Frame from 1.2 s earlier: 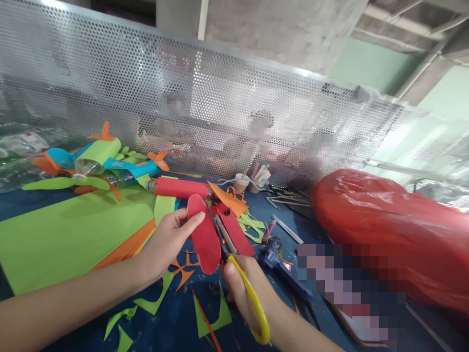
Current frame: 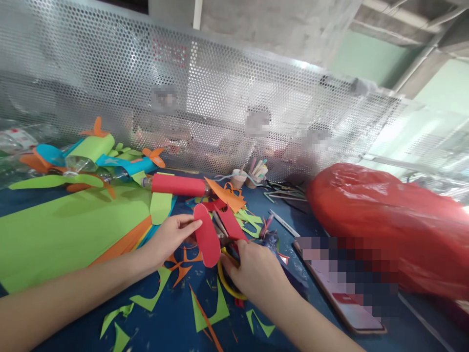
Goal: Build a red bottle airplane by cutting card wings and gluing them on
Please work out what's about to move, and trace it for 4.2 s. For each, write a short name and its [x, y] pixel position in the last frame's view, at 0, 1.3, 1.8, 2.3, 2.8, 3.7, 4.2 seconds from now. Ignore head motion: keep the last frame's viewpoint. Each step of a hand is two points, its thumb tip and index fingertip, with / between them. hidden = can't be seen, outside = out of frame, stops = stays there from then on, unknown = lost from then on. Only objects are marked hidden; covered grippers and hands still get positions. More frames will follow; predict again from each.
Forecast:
scissors with yellow and red handles: [229, 256] [233, 274] [233, 274] [233, 274] [233, 274] [226, 257] [246, 231]
rounded red card wing: [207, 235] [216, 236] [217, 234] [216, 231] [216, 225] [201, 217] [199, 218]
left hand: [206, 221]/[210, 224] [217, 250]/[225, 244] [218, 248]/[220, 249] [216, 246]/[219, 247] [213, 239]/[216, 228] [192, 226]/[195, 226] [193, 228]/[196, 230]
right hand: [227, 253]/[236, 256] [219, 238]/[223, 238] [218, 236]/[224, 242] [214, 246]/[218, 242] [222, 238]/[221, 227] [231, 259]/[231, 246] [246, 234]/[253, 227]

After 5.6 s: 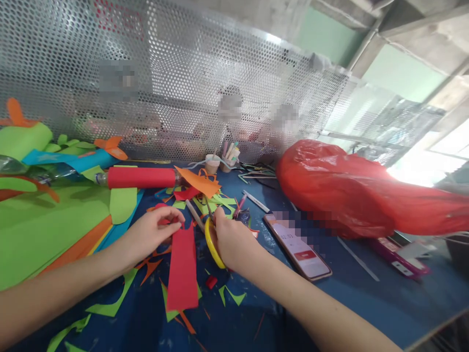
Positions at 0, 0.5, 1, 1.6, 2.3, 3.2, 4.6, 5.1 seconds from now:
scissors with yellow and red handles: [212, 227] [203, 238] [210, 226] stops
long red card strip: [182, 268] [186, 301] [183, 298] [186, 304] [173, 315] [175, 312] [174, 299] [177, 298]
grey marker pen: [195, 215] [195, 215] [195, 215] [195, 215] [195, 215] [199, 209] [189, 290] [187, 273]
left hand: [185, 223]/[184, 223] [181, 250]/[187, 256] [174, 251]/[183, 257] [176, 256]/[187, 261] [182, 278]/[192, 277] [175, 322]/[188, 291] [156, 315]/[179, 303] [164, 292]/[178, 296]
right hand: [214, 227]/[216, 223] [210, 231]/[211, 220] [214, 223]/[217, 220] [224, 230]/[231, 220] [254, 235]/[252, 233] [202, 225]/[201, 209] [165, 288]/[184, 286] [172, 271]/[184, 279]

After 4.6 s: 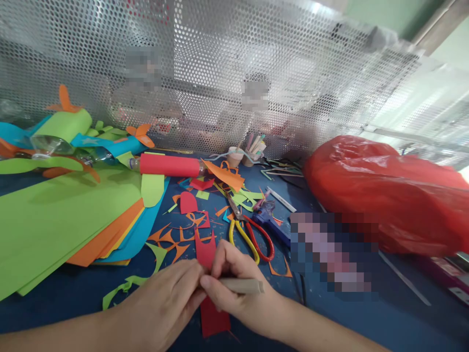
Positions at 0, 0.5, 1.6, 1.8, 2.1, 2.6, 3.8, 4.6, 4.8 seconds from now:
grey marker pen: [238, 286] [233, 265] [228, 245] [225, 247] [223, 246] [223, 246] [236, 244] [228, 245] [226, 247]
left hand: [192, 299]/[210, 291] [197, 279]/[208, 284] [195, 294]/[211, 287] [189, 296]/[212, 285] [191, 297]/[213, 285] [192, 296]/[213, 284] [199, 292]/[214, 282] [181, 305]/[211, 293] [185, 304]/[212, 296]
right hand: [202, 276]/[217, 277] [208, 261]/[216, 269] [216, 238]/[229, 248] [212, 241]/[225, 250] [212, 241]/[224, 250] [213, 243]/[224, 251] [228, 241]/[240, 247] [217, 239]/[229, 247] [216, 242]/[227, 249]

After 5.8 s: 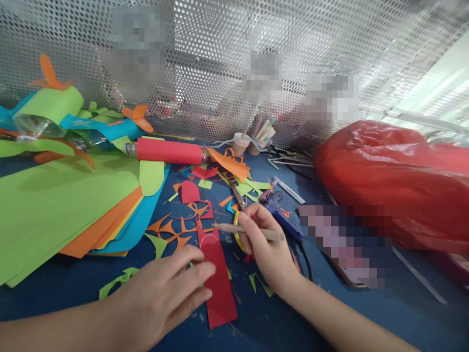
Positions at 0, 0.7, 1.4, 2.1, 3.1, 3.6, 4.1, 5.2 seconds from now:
scissors with yellow and red handles: [240, 203] [240, 203] [240, 203] [240, 203] [248, 205] [248, 207] [266, 220] [264, 222]
long red card strip: [218, 278] [218, 278] [218, 278] [217, 279] [188, 267] [187, 219] [227, 198] [222, 202]
grey marker pen: [249, 232] [236, 252] [227, 244] [234, 200] [215, 203] stops
left hand: [200, 286]/[212, 274] [183, 235]/[192, 244] [198, 247]/[198, 242] [199, 246]/[208, 237] [191, 252]/[206, 232] [204, 210]/[206, 195] [247, 172]/[243, 174] [246, 174]/[243, 179]
right hand: [238, 213]/[246, 225] [234, 235]/[241, 249] [225, 221]/[239, 236] [227, 217]/[228, 198] [240, 211]/[244, 200] [231, 219]/[235, 222] [267, 212]/[245, 234] [257, 231]/[241, 235]

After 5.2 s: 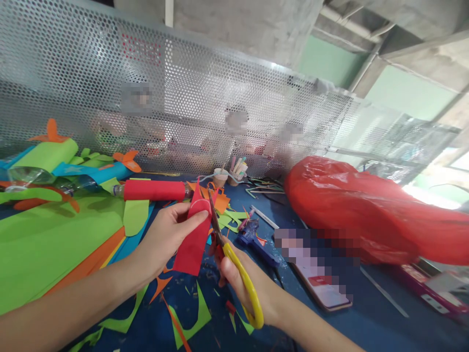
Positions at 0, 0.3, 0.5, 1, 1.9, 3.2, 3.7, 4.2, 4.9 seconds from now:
scissors with yellow and red handles: [225, 250] [225, 250] [224, 250] [224, 250] [227, 246] [238, 251] [228, 261] [228, 257] [230, 253]
long red card strip: [194, 236] [196, 238] [195, 239] [198, 238] [188, 226] [191, 207] [185, 213] [178, 220] [178, 219]
left hand: [212, 211]/[212, 214] [212, 211]/[212, 214] [212, 212]/[212, 214] [212, 212]/[212, 213] [206, 209]/[206, 211] [214, 224]/[217, 221] unknown
right hand: [219, 259]/[214, 265] [222, 258]/[218, 265] [222, 257]/[219, 268] [223, 255]/[223, 269] [222, 250]/[230, 266] [240, 251]/[225, 265] [233, 276]/[213, 279] [230, 270]/[214, 271] [231, 260]/[224, 269]

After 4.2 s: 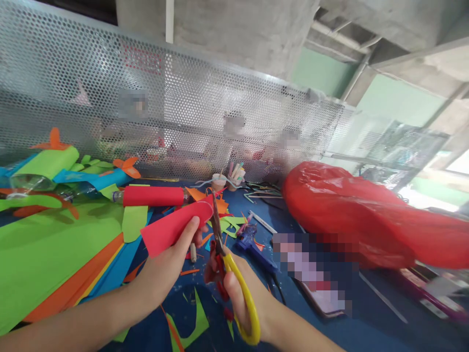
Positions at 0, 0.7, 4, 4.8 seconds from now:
long red card strip: [176, 226] [175, 224] hidden [171, 197]
right hand: [226, 274]/[212, 276] [227, 264]/[221, 275] [228, 269]/[224, 282] [226, 267]/[224, 280]

